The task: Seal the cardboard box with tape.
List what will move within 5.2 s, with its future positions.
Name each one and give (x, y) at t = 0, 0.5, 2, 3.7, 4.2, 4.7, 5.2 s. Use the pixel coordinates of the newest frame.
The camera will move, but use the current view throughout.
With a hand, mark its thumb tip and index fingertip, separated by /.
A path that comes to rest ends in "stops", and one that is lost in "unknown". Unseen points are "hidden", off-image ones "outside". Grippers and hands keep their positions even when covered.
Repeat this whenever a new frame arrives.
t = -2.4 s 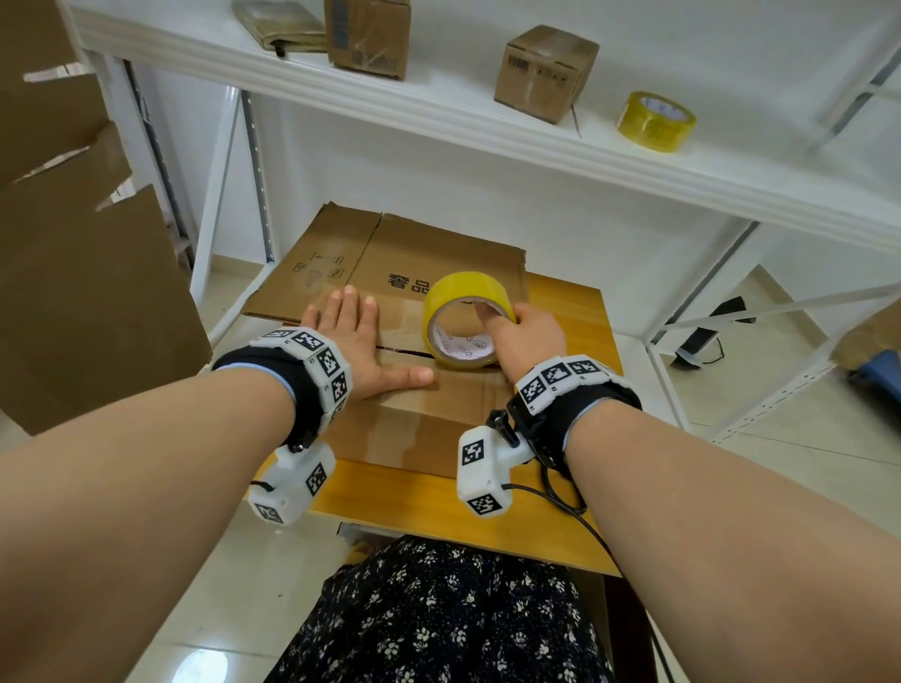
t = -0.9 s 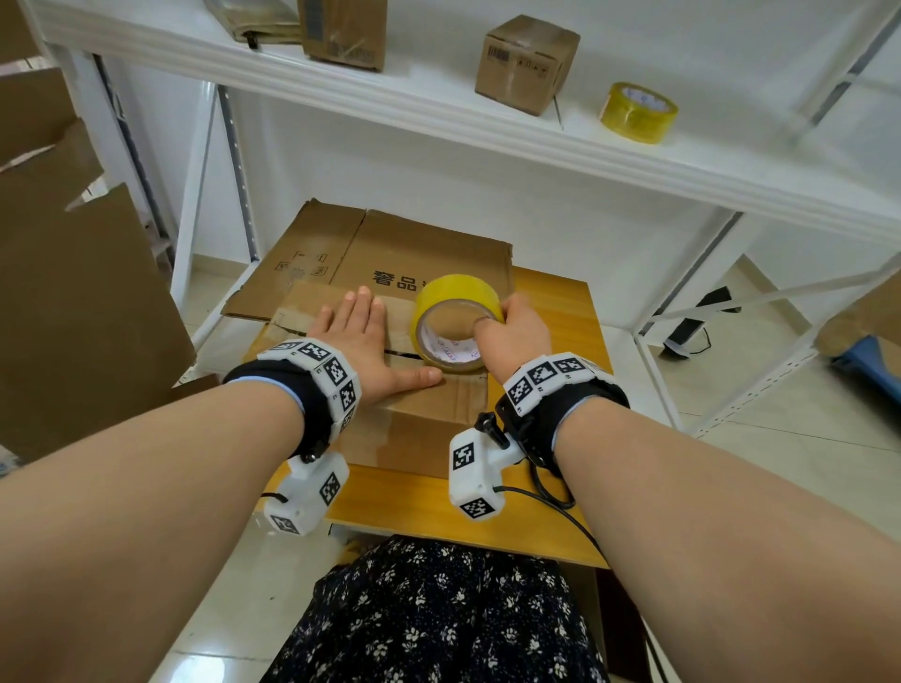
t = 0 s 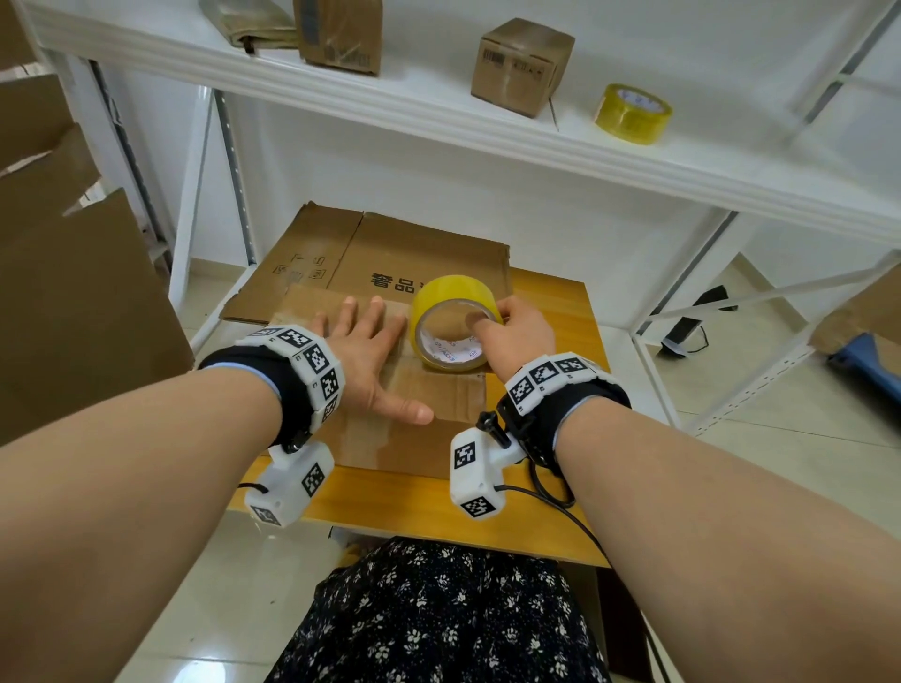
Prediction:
yellow tape roll: (455, 324) (459, 329) (471, 345) hidden hidden (480, 355) (493, 346)
left hand: (431, 413)/(400, 313) (434, 414)/(399, 313) (439, 409)/(401, 316) (443, 405)/(403, 319) (423, 369)/(373, 307) (450, 410)/(421, 302) (470, 426)/(442, 311)
right hand: (476, 315)/(484, 317) (491, 325)/(482, 308) (441, 299)/(418, 314) unknown

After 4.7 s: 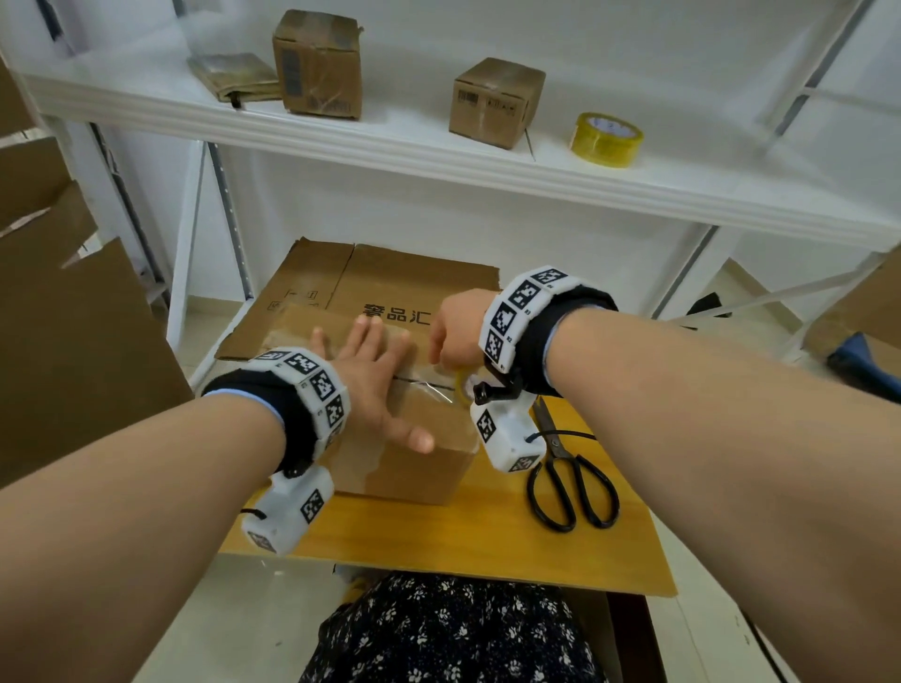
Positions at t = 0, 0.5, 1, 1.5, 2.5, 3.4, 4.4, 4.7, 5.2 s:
medium brown cardboard box: (366, 408) (364, 406) (360, 407) (364, 409) (340, 401) (346, 405) (356, 438) (371, 439) (347, 431)
yellow tape roll: (470, 383) (482, 374) (483, 379) (510, 403) (479, 423) (480, 408) (447, 320) (441, 312) (386, 289)
left hand: (440, 442)/(409, 334) (461, 456)/(431, 341) (465, 448)/(429, 343) (466, 446)/(428, 344) (427, 371)/(414, 326) (225, 347)/(220, 369) (441, 377)/(420, 245) (422, 364)/(408, 256) (366, 342)/(363, 244)
right hand: (447, 356)/(444, 351) (457, 332)/(467, 333) (445, 350)/(471, 342) (471, 375)/(508, 369) (461, 389)/(469, 389) (463, 364)/(466, 367) (391, 292)/(421, 283) (373, 277)/(408, 264) (308, 233)/(353, 236)

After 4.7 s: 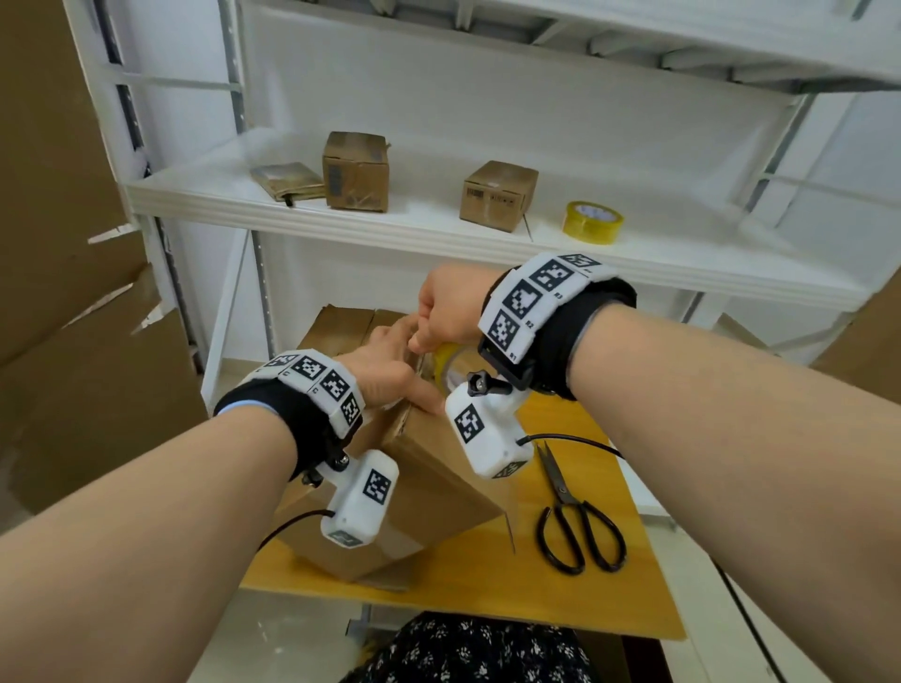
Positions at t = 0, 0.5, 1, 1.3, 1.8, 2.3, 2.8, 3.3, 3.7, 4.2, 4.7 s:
medium brown cardboard box: (401, 475) (382, 467) (368, 475) (409, 473) (411, 477) (411, 479) (412, 476) (418, 474) (421, 473) stops
yellow tape roll: (459, 368) (417, 349) (391, 334) (387, 342) (417, 355) (431, 355) (426, 357) (473, 375) (474, 367) (461, 365) (506, 369)
left hand: (445, 409)/(431, 323) (400, 391)/(396, 315) (369, 389)/(360, 336) (386, 402)/(380, 352) (415, 411)/(380, 348) (432, 413)/(401, 346) (441, 409)/(406, 349) (438, 408)/(390, 343) (486, 415)/(417, 338) (494, 417)/(436, 352) (492, 415)/(422, 342)
right hand: (406, 340)/(432, 330) (360, 309)/(390, 309) (344, 276)/(378, 297) (344, 284)/(388, 313) (357, 286)/(407, 322) (380, 291)/(413, 314) (391, 301)/(424, 332) (431, 315)/(475, 335) (430, 307)/(467, 341) (453, 290)/(475, 350) (484, 298)/(512, 347)

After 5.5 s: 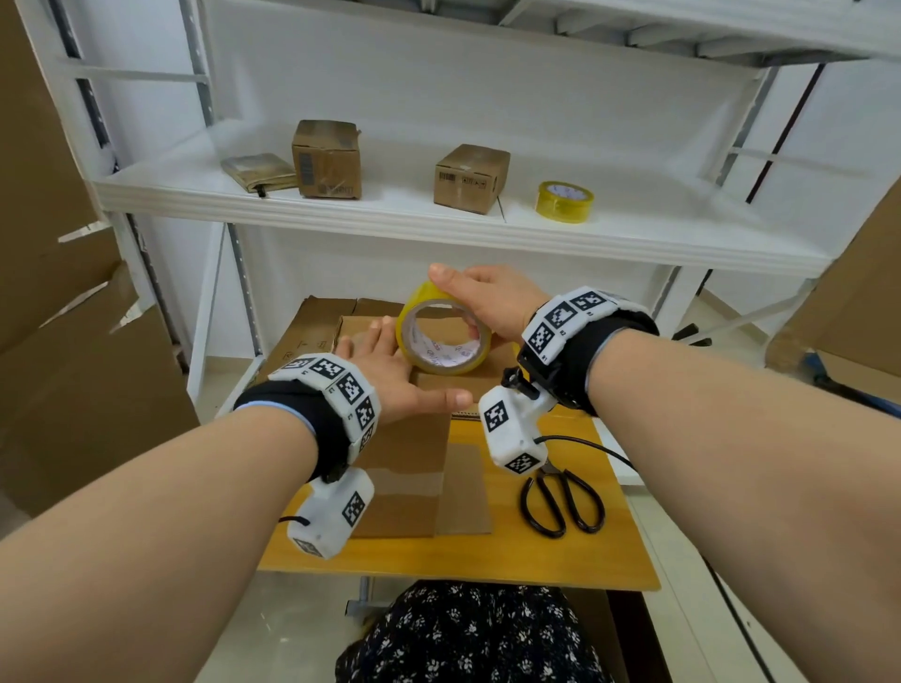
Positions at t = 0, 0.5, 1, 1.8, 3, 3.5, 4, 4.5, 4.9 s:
medium brown cardboard box: (394, 437) (392, 438) (397, 435) (378, 435) (369, 380) (369, 380) (369, 380) (369, 380) (383, 436)
yellow tape roll: (443, 330) (472, 332) (476, 331) (442, 307) stops
black-handled scissors: (556, 486) (556, 486) (556, 486) (556, 486) (548, 478) (546, 483) (578, 459) (527, 324) (481, 309)
left hand: (470, 390)/(424, 329) (471, 403)/(416, 325) (492, 409)/(443, 330) (484, 353)/(383, 313) (564, 407)/(544, 430) (551, 424)/(537, 443) (562, 404)/(542, 425) (429, 269)/(426, 287) (403, 356)/(387, 313)
right hand: (427, 262)/(452, 310) (445, 272)/(479, 309) (462, 258)/(476, 309) (496, 314)/(496, 350) (572, 462)/(578, 464) (539, 508)/(573, 499) (583, 477)/(597, 473) (500, 342)/(528, 374) (456, 324)/(476, 345)

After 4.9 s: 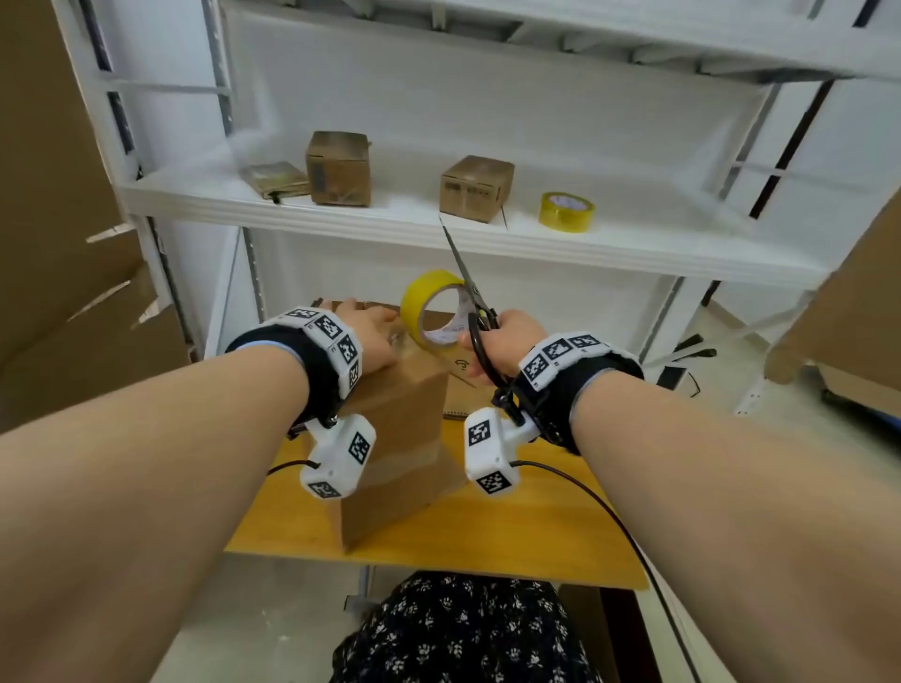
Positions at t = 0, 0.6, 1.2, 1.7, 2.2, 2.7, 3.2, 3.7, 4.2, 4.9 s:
medium brown cardboard box: (383, 430) (388, 442) (380, 455) (380, 451) (381, 445) (392, 444) stops
yellow tape roll: (438, 310) (429, 306) (424, 307) (431, 288) (434, 272) (440, 297) (429, 278) (421, 272) stops
black-handled scissors: (480, 313) (465, 302) (451, 267) (455, 245) (452, 234) (466, 255) (532, 321) (535, 355) (492, 348) (498, 351)
left hand: (404, 354)/(390, 314) (402, 344)/(381, 306) (413, 349)/(400, 350) (418, 347)/(396, 342) (415, 326)/(406, 288) (434, 318)/(438, 306) (424, 306)/(431, 290) (419, 301)/(424, 288) stops
right hand: (454, 325)/(473, 346) (428, 326)/(453, 334) (414, 292)/(433, 293) (418, 294)/(438, 269) (420, 280)/(441, 257) (438, 301)/(456, 283) (499, 330)/(528, 345) (518, 377)/(537, 372) (471, 364)/(503, 369) (479, 363)/(521, 373)

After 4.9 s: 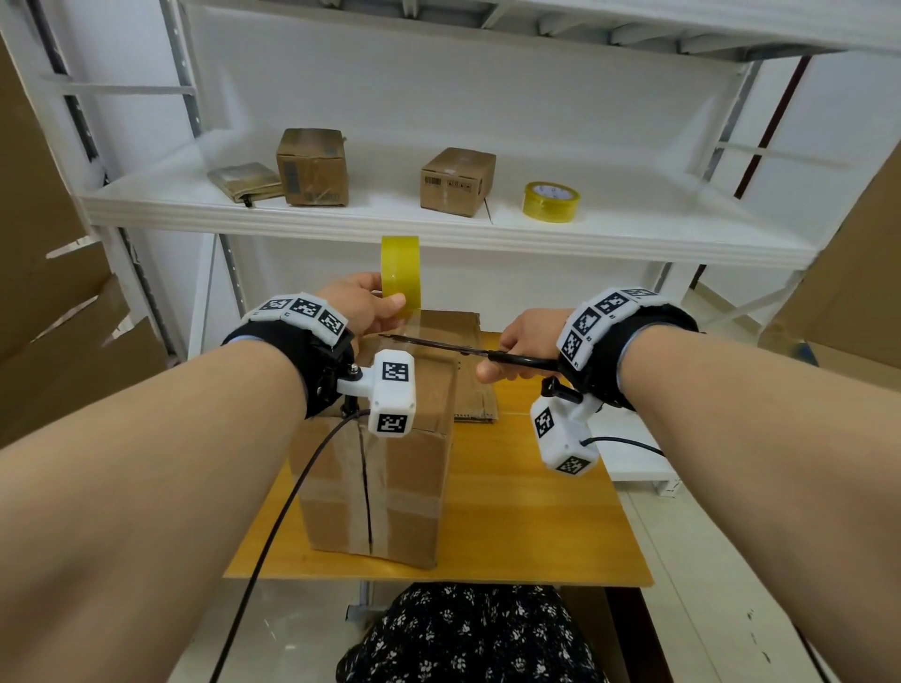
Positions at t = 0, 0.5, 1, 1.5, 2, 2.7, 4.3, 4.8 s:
yellow tape roll: (400, 275) (397, 271) (383, 257) (390, 233) (486, 251) (551, 377) (543, 308) (556, 444)
black-handled scissors: (486, 355) (481, 350) (482, 340) (534, 277) (567, 243) (553, 284) (586, 260) (561, 396)
left hand: (401, 302)/(405, 288) (397, 301)/(398, 285) (392, 285)/(390, 270) (398, 255)/(398, 237) (491, 277)/(502, 255) (525, 336)/(515, 327) (536, 344)/(532, 328) unknown
right hand: (467, 368)/(512, 374) (459, 362)/(507, 371) (458, 371)/(497, 345) (500, 307)/(517, 318) (517, 291)/(535, 283) (557, 341)/(563, 332) (551, 297)/(565, 305) (563, 416)/(563, 416)

